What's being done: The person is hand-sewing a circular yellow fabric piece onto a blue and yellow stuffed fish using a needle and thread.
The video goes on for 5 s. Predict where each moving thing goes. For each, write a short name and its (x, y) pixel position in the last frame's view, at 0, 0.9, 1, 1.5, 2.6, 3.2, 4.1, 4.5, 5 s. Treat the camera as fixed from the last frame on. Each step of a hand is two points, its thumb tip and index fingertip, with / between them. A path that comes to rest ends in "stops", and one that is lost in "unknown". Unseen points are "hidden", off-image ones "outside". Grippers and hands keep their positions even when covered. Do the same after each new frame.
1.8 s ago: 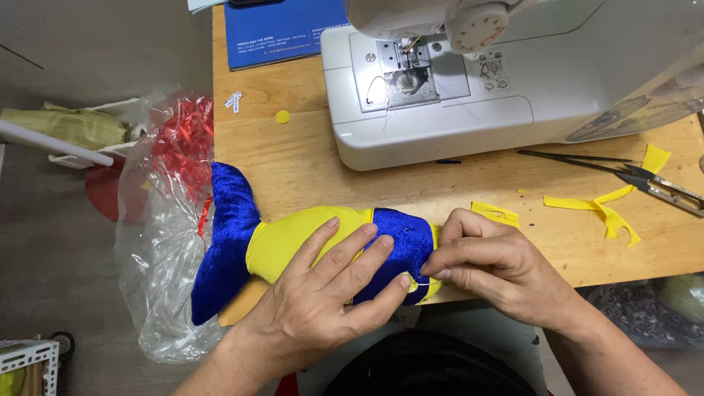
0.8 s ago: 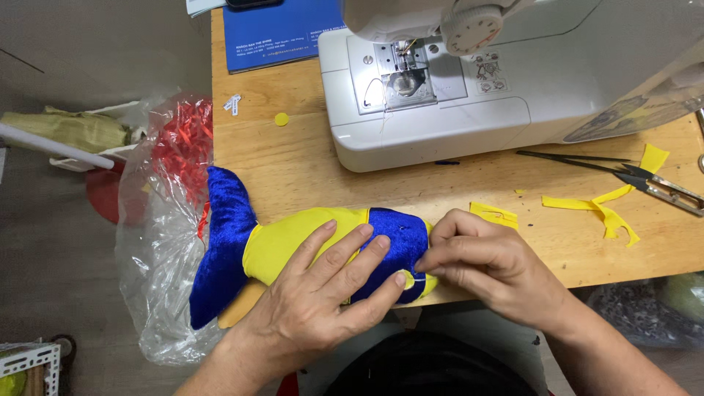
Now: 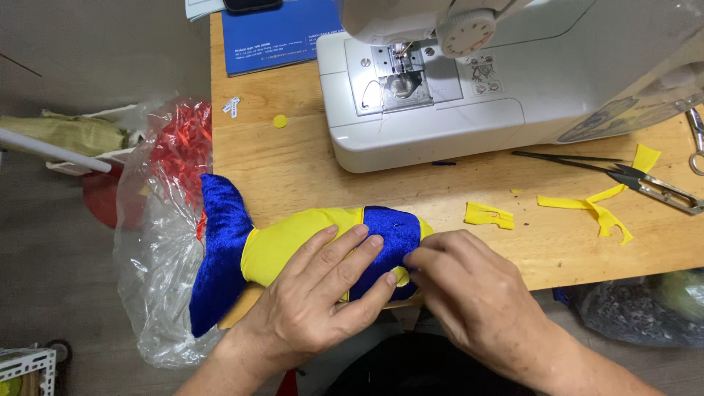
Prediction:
sewing needle with white thread: (409, 268) (467, 243) (456, 245) (445, 221) (428, 241) (429, 248) (433, 250) (427, 250) (424, 249)
right hand: (415, 278)/(407, 258) (491, 231)/(491, 229) (474, 239)/(469, 241) (498, 226)/(499, 213) (448, 255)/(436, 252) (441, 267)/(433, 261) (459, 266)/(445, 264) (444, 264)/(431, 261) (449, 260)/(428, 260)

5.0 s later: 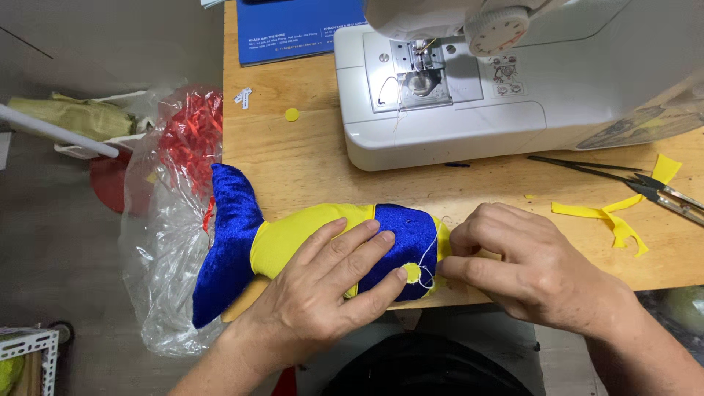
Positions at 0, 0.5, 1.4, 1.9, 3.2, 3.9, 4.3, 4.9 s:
blue and yellow stuffed fish: (323, 246) (324, 246) (324, 246) (324, 247) (323, 246) (312, 216) stops
sewing needle with white thread: (437, 253) (438, 253) (436, 255) (423, 272) (608, 222) (427, 273) (399, 281) (394, 279)
left hand: (379, 282)/(402, 278) (380, 283)/(403, 279) (379, 281)/(402, 277) (381, 280)/(402, 276) (395, 282)/(417, 276) (347, 294)/(369, 281) (337, 293)/(368, 284) (344, 296)/(367, 286)
right hand: (462, 267)/(440, 265) (460, 275)/(443, 271) (458, 266)/(440, 266) (464, 299)/(421, 297) (633, 231)/(635, 221) (452, 288)/(434, 286) (423, 276)/(406, 269) (414, 279)/(398, 273)

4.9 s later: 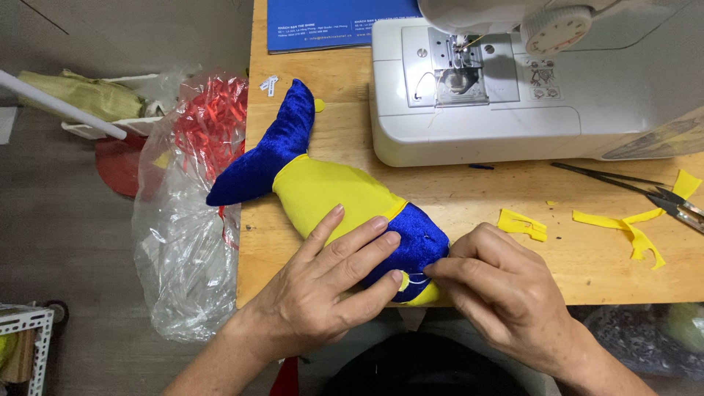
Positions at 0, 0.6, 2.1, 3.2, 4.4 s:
sewing needle with white thread: (422, 275) (422, 274) (418, 271) (434, 254) (443, 222)
left hand: (373, 288)/(397, 279) (378, 286)/(396, 279) (377, 281)/(394, 273) (387, 283)/(375, 270) (386, 282)/(378, 271)
right hand: (443, 276)/(427, 269) (443, 274)/(430, 271) (433, 272)/(421, 265) (464, 261)/(454, 258) (485, 239)/(475, 241)

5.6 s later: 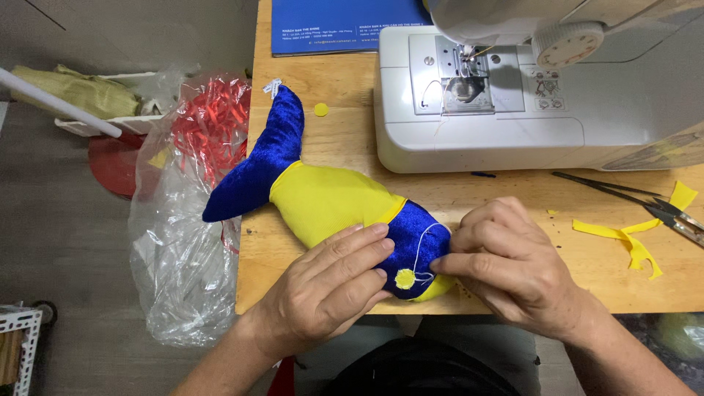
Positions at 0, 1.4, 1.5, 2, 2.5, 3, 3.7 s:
sewing needle with white thread: (431, 264) (539, 234) (536, 230) (440, 269) (425, 276) (422, 276) (415, 273)
left hand: (391, 289)/(382, 280) (385, 285)/(404, 281) (395, 281)/(417, 281) (385, 285)/(402, 280) (382, 283)/(398, 276) stops
right hand: (456, 274)/(434, 264) (597, 203)/(609, 188) (580, 203)/(591, 189) (472, 278)/(453, 267) (436, 289)/(435, 278) (432, 289)/(427, 282) (416, 286)/(424, 286)

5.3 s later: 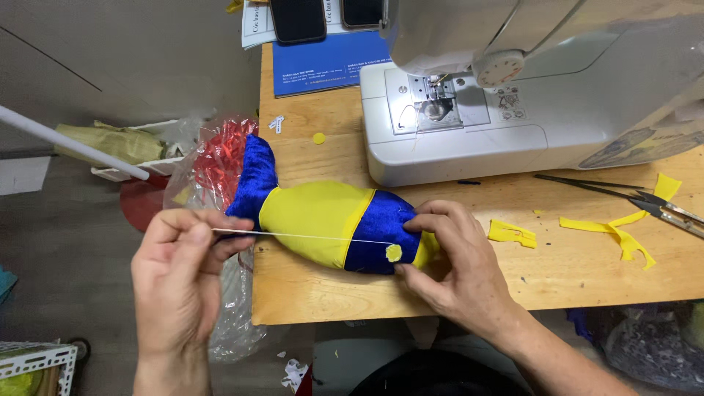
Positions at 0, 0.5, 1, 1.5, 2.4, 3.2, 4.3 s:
blue and yellow stuffed fish: (324, 224) (315, 225) (348, 203) (348, 203) (341, 201) stops
sewing needle with white thread: (236, 231) (371, 253) (413, 228) hidden hidden (400, 217) (439, 220)
metal thread snips: (669, 212) (669, 212) (663, 205) (600, 210) (413, 224) (451, 224) (585, 218)
left hand: (212, 228)/(208, 229) (363, 246)/(366, 246) (397, 222)/(406, 221) (381, 212)/(408, 216) (386, 215)/(405, 216) (388, 216)/(394, 212) (413, 230)/(405, 235)
right hand: (401, 268)/(408, 226) (404, 280)/(409, 235) (668, 213)/(673, 200) (649, 213)/(630, 166) (425, 239)/(411, 225) (453, 240)/(438, 227) (554, 209)/(554, 215)

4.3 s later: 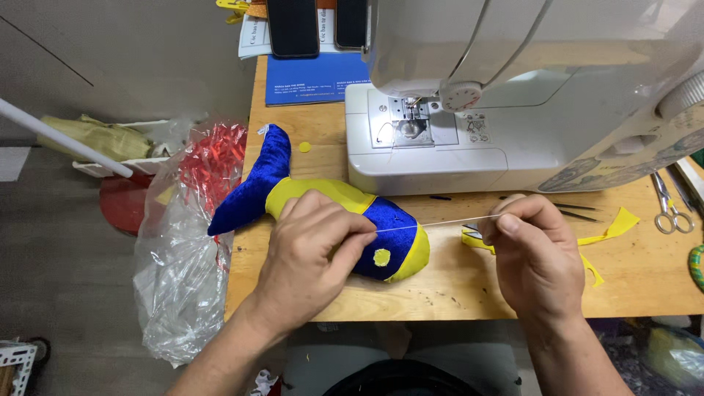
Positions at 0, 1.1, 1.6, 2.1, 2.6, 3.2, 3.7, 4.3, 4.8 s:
sewing needle with white thread: (401, 228) (377, 218) (384, 227) (381, 231) (411, 247) (405, 238) (395, 231) (332, 212) (311, 200)
left hand: (375, 234)/(368, 238) (403, 229)/(388, 226) (407, 238)/(395, 235) (405, 242)/(394, 240) (406, 241)/(393, 241) (401, 236)/(378, 233) (390, 231)/(366, 234) (327, 205)/(309, 206) (303, 191)/(285, 191)
right hand: (504, 223)/(504, 229) (451, 231)/(440, 232) (424, 237)/(420, 251) (433, 233)/(425, 254) (420, 255)/(426, 252) (421, 245)/(439, 246) (433, 229)/(442, 218) (442, 246)/(435, 243) (469, 246)/(467, 239)

